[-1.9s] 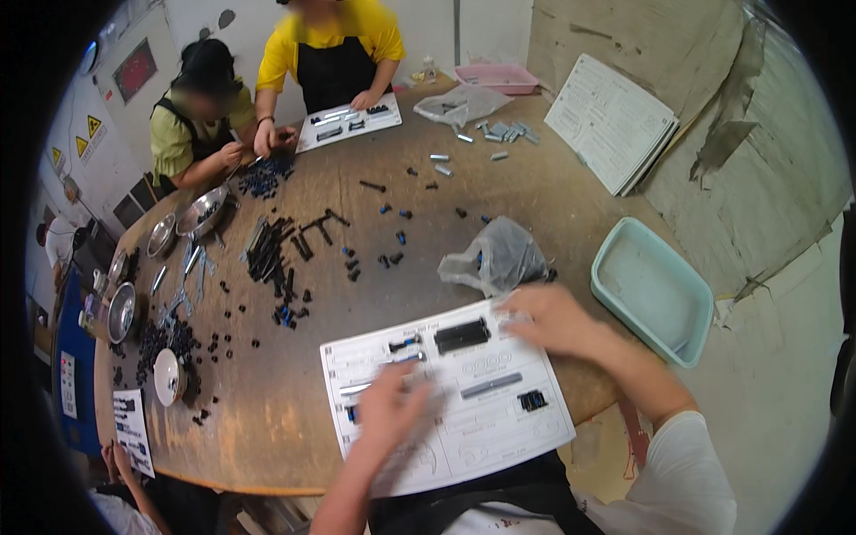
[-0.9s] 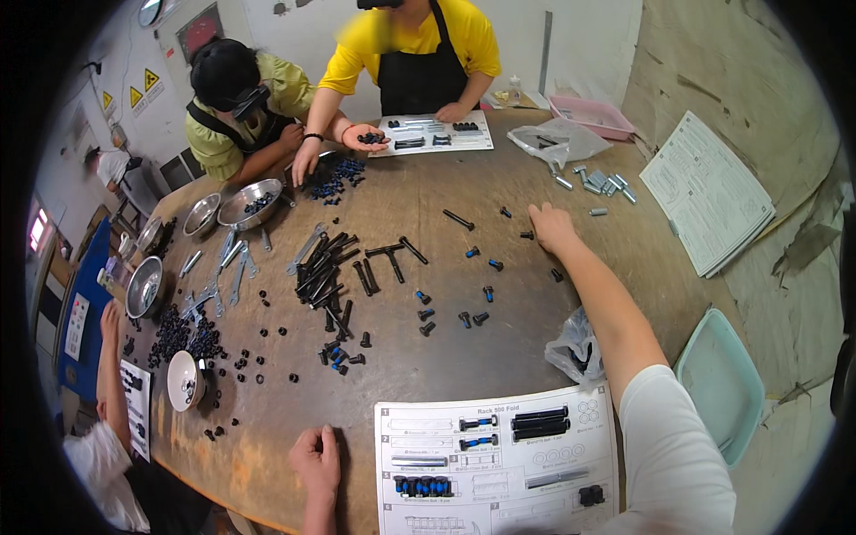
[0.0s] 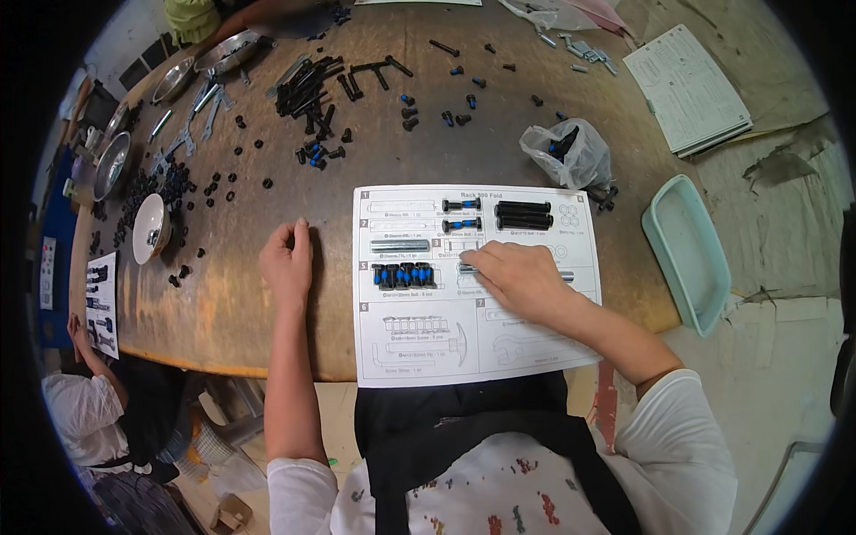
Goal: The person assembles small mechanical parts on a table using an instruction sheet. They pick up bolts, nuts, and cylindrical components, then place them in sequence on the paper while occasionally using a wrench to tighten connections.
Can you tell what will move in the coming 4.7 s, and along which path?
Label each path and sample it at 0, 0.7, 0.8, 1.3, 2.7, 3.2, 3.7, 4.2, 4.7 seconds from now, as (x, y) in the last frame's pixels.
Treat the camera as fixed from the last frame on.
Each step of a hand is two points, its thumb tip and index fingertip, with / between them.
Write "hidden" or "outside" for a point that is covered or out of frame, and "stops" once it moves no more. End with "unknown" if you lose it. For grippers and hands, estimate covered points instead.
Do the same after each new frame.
pair of silver cylindrical pins: hidden hidden hidden (584, 52) (579, 127) (514, 288) (555, 294) (530, 305) (507, 314)
left hand: (301, 220)/(300, 236) (293, 230)/(294, 251) (288, 236)/(290, 255) (301, 246)/(300, 257) (297, 223)/(300, 236) (498, 318)/(498, 285) (524, 328)/(521, 304) (505, 315)/(504, 303) (199, 205)/(195, 204)
right hand: (487, 275)/(470, 260) (574, 104)/(570, 98) (581, 85)/(575, 78) (578, 67)/(580, 63) (587, 122)/(573, 117) (519, 280)/(502, 273) (552, 294)/(555, 276) (546, 308)/(547, 299) (316, 242)/(322, 233)

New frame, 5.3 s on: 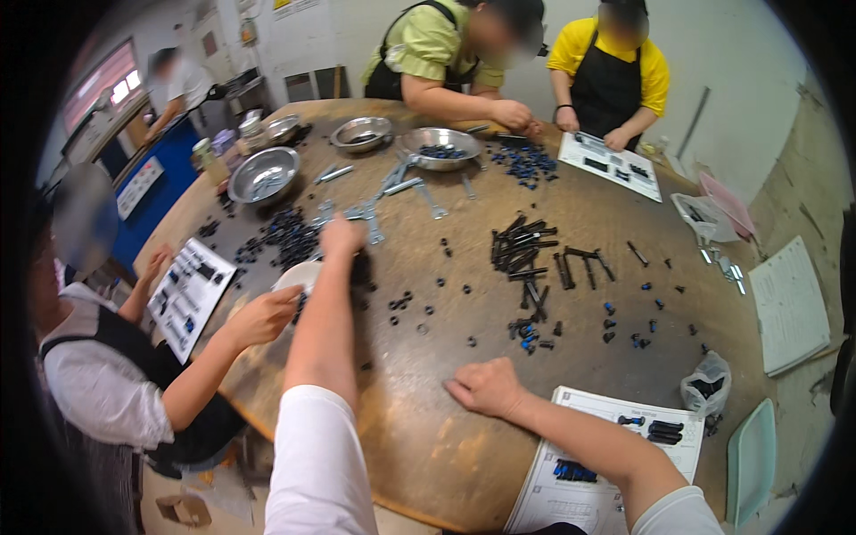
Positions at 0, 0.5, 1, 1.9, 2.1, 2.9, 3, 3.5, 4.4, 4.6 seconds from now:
silver open-ended wrench: hidden hidden hidden (354, 233) (345, 186) (632, 397) (635, 404) (603, 464) (617, 517) (618, 517)
silver open-ended wrench: hidden hidden hidden (350, 233) (330, 186) (509, 413) (559, 425) (600, 466) (616, 519) (617, 519)
left hand: (357, 226)/(344, 222) (350, 213)/(325, 215) (334, 222)/(319, 224) (339, 239)/(338, 231) (338, 211)/(329, 210) (556, 429)/(547, 397) (585, 440)/(581, 408) (609, 456)/(620, 448) (606, 534)/(612, 514) outside/(609, 514)
right hand: (448, 384)/(468, 386) (447, 386)/(467, 389) (447, 385)/(466, 388) (449, 383)/(469, 388) (447, 382)/(462, 385) (663, 405)/(655, 400) (674, 423)/(668, 414) (630, 511)/(647, 487) (654, 534)/(661, 519) (660, 534)/(670, 517)

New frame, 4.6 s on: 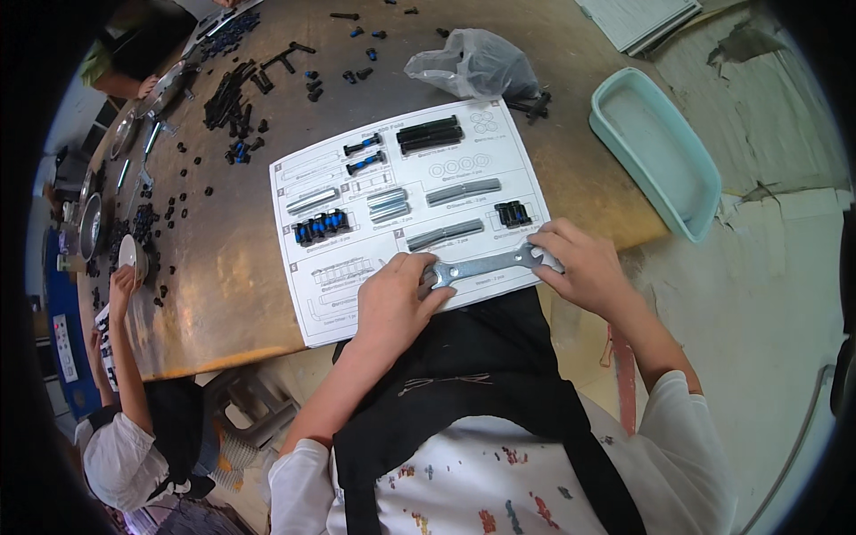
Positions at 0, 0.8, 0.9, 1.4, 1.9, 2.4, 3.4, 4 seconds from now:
instruction sheet loaded with parts: (407, 217) (409, 216) (410, 217) (408, 215) (403, 216) (347, 260) (238, 340) (223, 346)
bunch of short silver sleeves: (388, 205) (388, 205) (388, 205) (388, 205) (391, 212) (333, 255) (221, 342) (207, 347)
pair of silver cylindrical pins: (444, 234) (444, 234) (444, 234) (444, 234) (453, 242) (402, 277) (274, 347) (254, 353)
silver open-ended wrench: (484, 265) (488, 266) (488, 266) (488, 266) (490, 271) (445, 302) (314, 360) (290, 366)
silver open-ended wrench: (484, 267) (488, 267) (488, 267) (488, 267) (491, 273) (446, 304) (315, 361) (291, 366)
left hand: (450, 292)/(432, 264) (309, 331)/(306, 323) (311, 334)/(309, 327) (310, 335)/(306, 326) (314, 338)/(308, 326) (282, 381)/(277, 360) (234, 431)/(228, 419) (223, 431)/(220, 419)
right hand: (542, 268)/(536, 240) (504, 105)/(499, 105) (508, 106)/(504, 103) (513, 107)/(504, 100) (515, 101)/(507, 97) (463, 121)/(453, 119) (263, 209)/(273, 194) (234, 221)/(233, 207)

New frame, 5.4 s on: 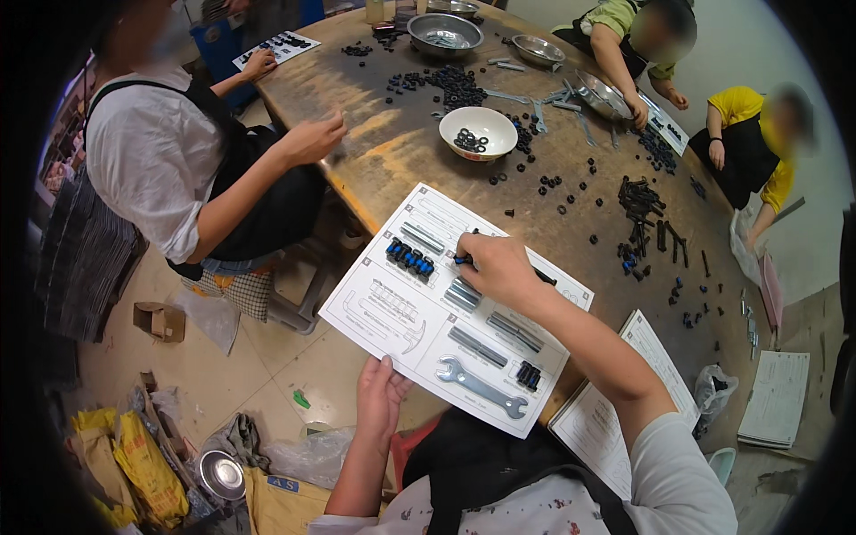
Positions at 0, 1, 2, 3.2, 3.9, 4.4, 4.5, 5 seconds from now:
instruction sheet loaded with parts: (457, 309) (460, 301) (410, 262) (458, 157) stops
bunch of short silver sleeves: (463, 294) (444, 289) (436, 267) hidden hidden hidden hidden hidden
pair of silver cylindrical pins: (477, 348) (438, 333) (417, 299) hidden hidden hidden hidden hidden
silver open-ended wrench: (481, 388) (461, 380) (396, 328) (409, 163) hidden hidden hidden hidden
silver open-ended wrench: (481, 389) (441, 375) (412, 339) hidden hidden hidden hidden hidden
bunch of long black bolts: hidden (691, 420) (691, 420) (683, 426) (664, 405) (670, 402) stops
left hand: (385, 356)/(394, 342) (457, 414)/(459, 382) (446, 386)/(457, 376) (617, 240)/(619, 231) (644, 400)/(645, 400) (663, 404)/(662, 391) (658, 408)/(662, 386) (656, 403)/(665, 385)
right hand: (464, 264)/(465, 254) (628, 351)/(626, 345) (689, 438)/(696, 430) (681, 435)/(684, 436) (668, 413)/(674, 410) (684, 402)/(686, 395) (678, 395)/(677, 390) (657, 421)/(681, 406)

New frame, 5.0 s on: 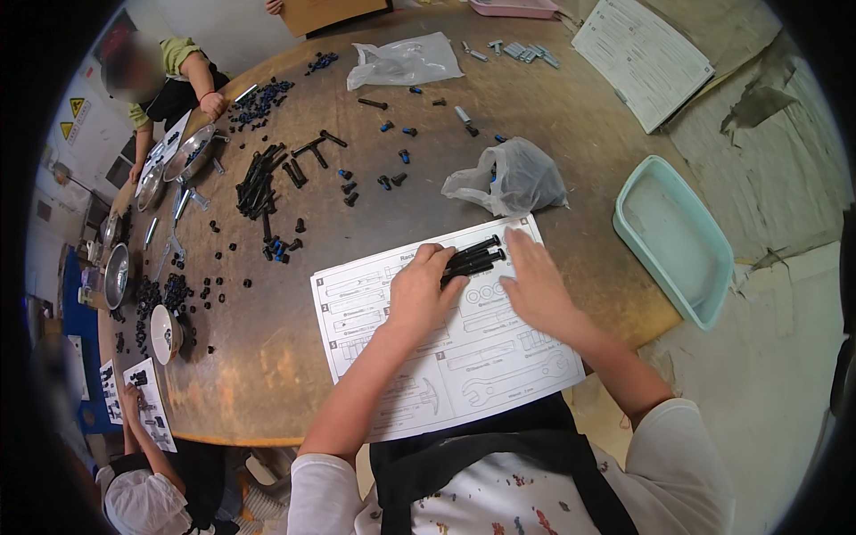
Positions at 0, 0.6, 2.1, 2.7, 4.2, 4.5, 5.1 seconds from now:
short black bolt with blue tip: hidden hidden hidden (342, 189) (401, 289) stops
short black bolt with blue tip: hidden hidden (380, 183) (380, 183) (420, 281) (418, 281) (424, 284)
left hand: (463, 280)/(451, 253) (465, 278)/(452, 254) (397, 283)/(392, 265) (401, 276)/(399, 267) (405, 295)/(403, 289) (406, 293)/(402, 284) (300, 263)/(291, 254)
right hand: (502, 280)/(506, 234) (496, 270)/(487, 222) (411, 256)/(427, 254) (424, 271)/(420, 258) (425, 286)/(431, 278) (425, 287)/(428, 278) (399, 219)/(394, 209)

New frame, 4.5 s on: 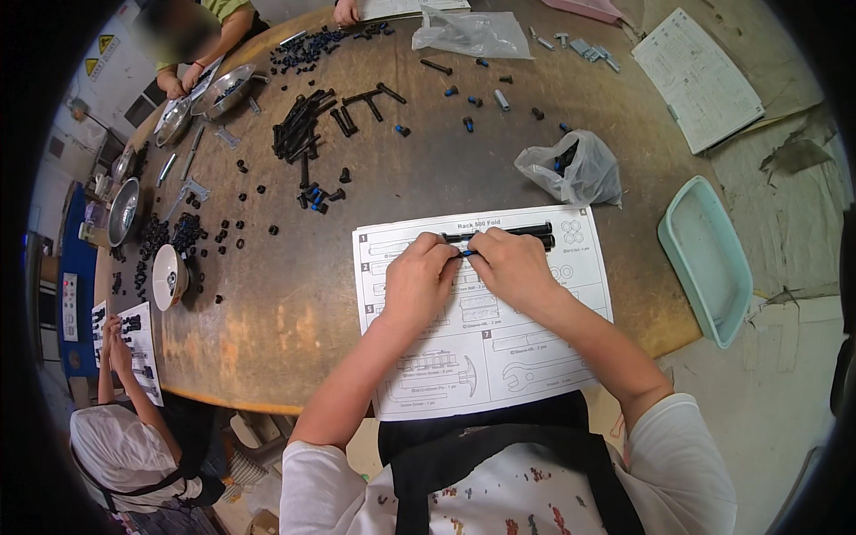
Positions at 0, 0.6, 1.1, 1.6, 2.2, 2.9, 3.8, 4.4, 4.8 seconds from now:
short black bolt with blue tip: hidden hidden (321, 231) (419, 321) (428, 314) stops
short black bolt with blue tip: (337, 195) (337, 195) (344, 196) (428, 278) (419, 311) stops
short black bolt with blue tip: hidden hidden hidden hidden hidden (335, 237) (415, 317) stops
short black bolt with blue tip: (345, 175) (345, 175) (345, 175) (345, 175) (345, 175) (373, 211) (408, 314) stops
short black bolt with blue tip: hidden hidden hidden hidden hidden hidden (299, 201) (308, 205) (380, 305)
short black bolt with blue tip: hidden hidden hidden hidden hidden hidden (309, 196) (315, 199) (377, 268)
left hand: (454, 263)/(451, 254) (338, 216)/(330, 205) (332, 237)/(318, 214) (426, 336)/(401, 268) (383, 289)/(358, 252) (339, 237)/(335, 231) (370, 293)/(369, 272) (313, 212)/(306, 203) (383, 309)/(366, 308)
right hand: (474, 260)/(478, 252) (460, 185)/(455, 174) (357, 202)/(356, 192) (442, 277)/(434, 265) (422, 260)/(409, 250) (379, 216)/(379, 209) (394, 254)/(391, 252) (338, 208)/(335, 203) (387, 257)/(390, 251)

